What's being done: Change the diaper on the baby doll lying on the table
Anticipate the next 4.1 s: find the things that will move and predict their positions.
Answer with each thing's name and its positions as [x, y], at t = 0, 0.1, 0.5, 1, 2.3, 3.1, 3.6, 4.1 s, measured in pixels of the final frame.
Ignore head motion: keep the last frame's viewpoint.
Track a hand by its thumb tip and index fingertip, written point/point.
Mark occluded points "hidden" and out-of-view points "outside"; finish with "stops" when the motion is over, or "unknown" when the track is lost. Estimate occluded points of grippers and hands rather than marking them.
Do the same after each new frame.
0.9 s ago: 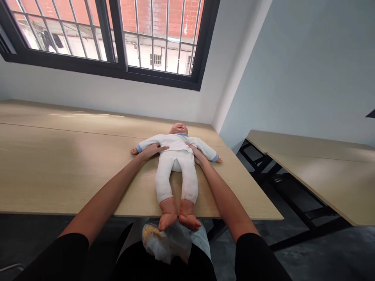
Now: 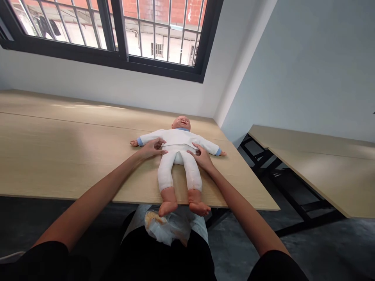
white disposable diaper: [167, 227] [167, 227] [167, 227] [167, 227] [170, 217] [176, 215] [180, 202] [182, 192]
left hand: [169, 153]/[166, 145] [169, 153]/[165, 147] [171, 148]/[167, 144] [175, 264]/[188, 250] unknown
right hand: [188, 151]/[192, 144] [188, 151]/[191, 145] [191, 147]/[195, 142] [214, 183]/[213, 182] [198, 220]/[197, 217] [228, 242]/[229, 243] [189, 225]/[223, 169] [204, 140]/[194, 147]

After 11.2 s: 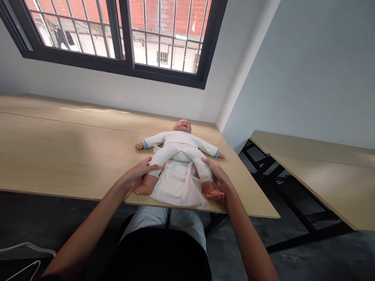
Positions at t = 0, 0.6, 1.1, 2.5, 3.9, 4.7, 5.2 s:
white disposable diaper: [177, 180] [173, 172] [179, 153] [179, 157] [177, 159] stops
left hand: [163, 168]/[163, 162] [165, 163]/[166, 152] [163, 166]/[167, 155] [198, 164]/[201, 162] [197, 166]/[197, 159] stops
right hand: [202, 160]/[200, 161] [183, 185]/[174, 181] [181, 133]/[182, 136] [203, 145]/[203, 147] [197, 160]/[198, 160] [196, 159]/[198, 160] [206, 149]/[207, 151]

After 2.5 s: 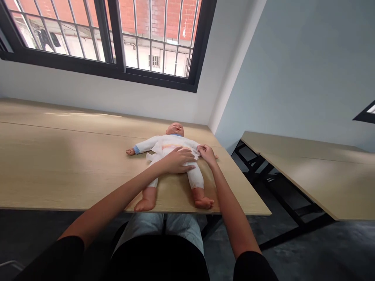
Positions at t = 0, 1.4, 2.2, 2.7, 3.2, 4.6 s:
right hand: [197, 147]/[197, 149] [191, 162]/[193, 162] [191, 161]/[192, 162] [200, 151]/[201, 153] [196, 153]/[197, 153] [192, 158]/[200, 162]

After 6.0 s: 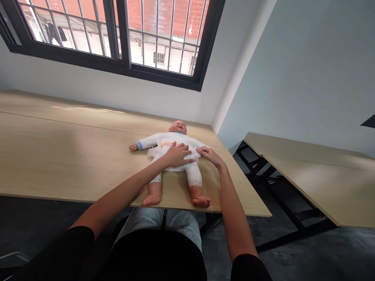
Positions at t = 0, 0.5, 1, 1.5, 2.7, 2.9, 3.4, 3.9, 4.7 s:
left hand: [195, 161]/[190, 157] [194, 161]/[189, 156] [191, 159]/[192, 150] [188, 161]/[188, 137] [154, 151]/[150, 148] [158, 150]/[155, 145] [158, 149]/[150, 146] [150, 157]/[149, 151] [150, 141]/[147, 141]

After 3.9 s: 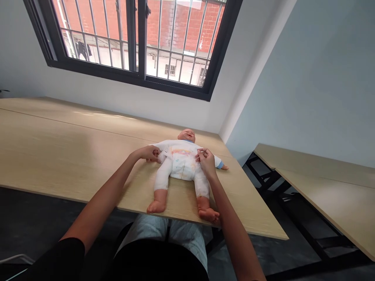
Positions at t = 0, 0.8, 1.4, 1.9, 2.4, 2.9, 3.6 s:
left hand: [159, 163]/[158, 157] [161, 148]/[157, 147] [157, 146]/[152, 147] [165, 148]/[160, 147] [173, 151]/[169, 151] [184, 155]/[180, 157] [188, 161]/[189, 171]
right hand: [198, 150]/[198, 151] [162, 160]/[160, 155] [163, 152]/[163, 148] [167, 151]/[169, 146] [169, 166]/[170, 158] [179, 156]/[176, 158] [191, 149]/[190, 151]

